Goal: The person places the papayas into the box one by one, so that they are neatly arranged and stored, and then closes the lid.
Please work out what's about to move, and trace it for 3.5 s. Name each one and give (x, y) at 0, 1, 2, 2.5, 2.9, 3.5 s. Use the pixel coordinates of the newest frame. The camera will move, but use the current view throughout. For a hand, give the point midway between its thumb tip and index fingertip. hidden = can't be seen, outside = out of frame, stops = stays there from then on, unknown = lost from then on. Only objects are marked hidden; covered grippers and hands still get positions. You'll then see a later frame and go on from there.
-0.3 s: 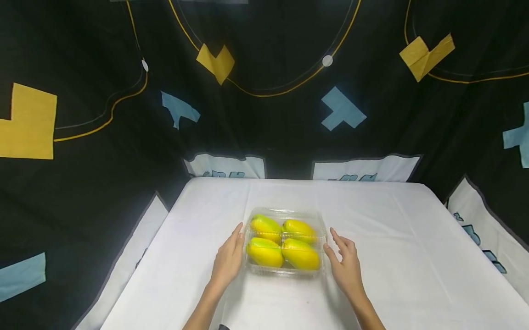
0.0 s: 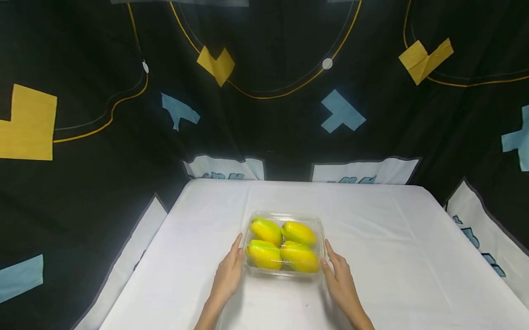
left hand: (235, 239) (238, 248) (239, 250) (238, 251) stops
right hand: (317, 247) (316, 255) stops

